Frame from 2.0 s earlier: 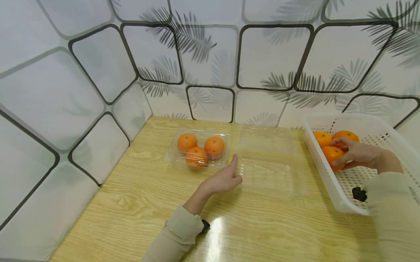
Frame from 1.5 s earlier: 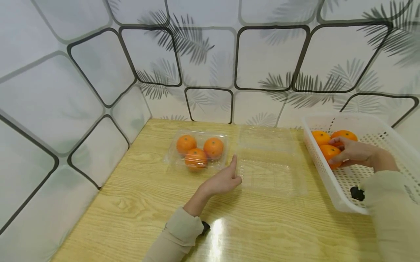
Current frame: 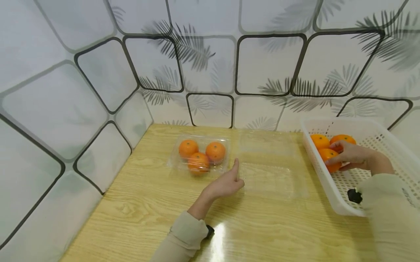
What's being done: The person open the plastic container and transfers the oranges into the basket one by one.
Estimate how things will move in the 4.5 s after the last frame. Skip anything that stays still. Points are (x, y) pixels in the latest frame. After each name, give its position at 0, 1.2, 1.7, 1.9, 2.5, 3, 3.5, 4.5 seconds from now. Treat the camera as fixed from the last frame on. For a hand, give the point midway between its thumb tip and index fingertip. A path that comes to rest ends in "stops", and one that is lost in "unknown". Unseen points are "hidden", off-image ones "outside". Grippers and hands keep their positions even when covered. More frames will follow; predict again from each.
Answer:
left hand: (240, 169) (243, 168) (242, 167) (243, 167) (243, 168) (240, 166) (241, 166) (189, 141)
right hand: (327, 154) (332, 146) (330, 144) (329, 142) (313, 147) (292, 154) (280, 159) (245, 162)

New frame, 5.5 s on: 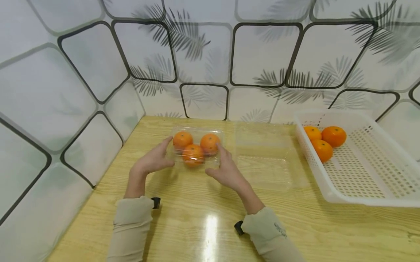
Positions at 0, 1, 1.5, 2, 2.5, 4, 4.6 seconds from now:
clear plastic clamshell container: (195, 147) (199, 150) (200, 150) (200, 153) (199, 153) (201, 157) (200, 157)
left hand: (171, 148) (177, 150) (176, 152) (174, 153) (174, 153) (174, 158) (170, 159)
right hand: (212, 155) (213, 160) (216, 160) (213, 162) (212, 166) (219, 165) (220, 168)

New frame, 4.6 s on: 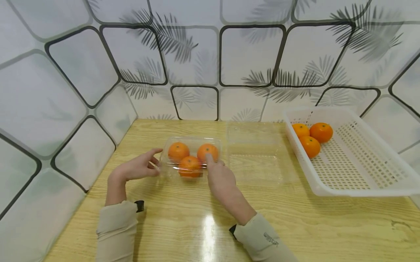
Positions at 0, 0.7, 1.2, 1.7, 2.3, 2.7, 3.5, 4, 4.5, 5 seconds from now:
clear plastic clamshell container: (192, 157) (192, 157) (192, 155) (192, 151) (194, 145) (195, 145) (194, 151) stops
right hand: (211, 167) (212, 159) (212, 141) (215, 124) (222, 118) (216, 127) (212, 131) (212, 133) (206, 147) (200, 152)

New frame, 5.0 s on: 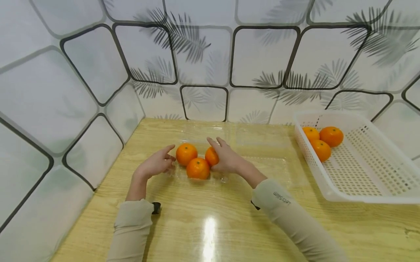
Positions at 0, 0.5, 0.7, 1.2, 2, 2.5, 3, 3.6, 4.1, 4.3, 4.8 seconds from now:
orange: (214, 156) (213, 156) (213, 156) (211, 157) (213, 153) (216, 159) (221, 159) (222, 160) (228, 158) (230, 157) (239, 155)
right hand: (210, 153) (209, 156) (210, 157) (208, 159) (208, 156) (212, 160) (217, 159) (220, 157) (224, 155) (227, 154) (236, 152)

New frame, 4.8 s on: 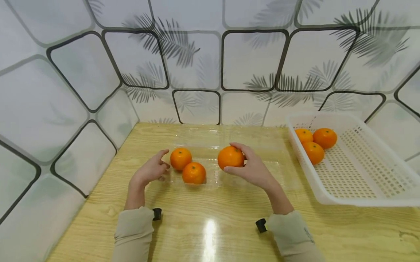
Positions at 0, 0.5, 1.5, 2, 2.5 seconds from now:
orange: (230, 159) (248, 151) (273, 138) (302, 124) (328, 128)
right hand: (226, 156) (246, 146) (271, 133) (301, 117) (327, 119)

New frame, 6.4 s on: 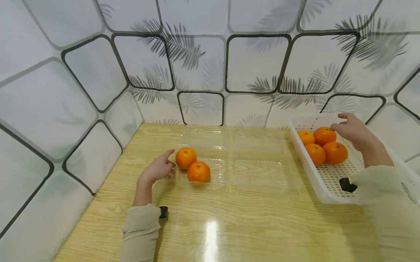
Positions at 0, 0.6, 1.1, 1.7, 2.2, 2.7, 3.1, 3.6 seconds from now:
right hand: (337, 120) (318, 114) (293, 131) (272, 148) (261, 157) (250, 163) stops

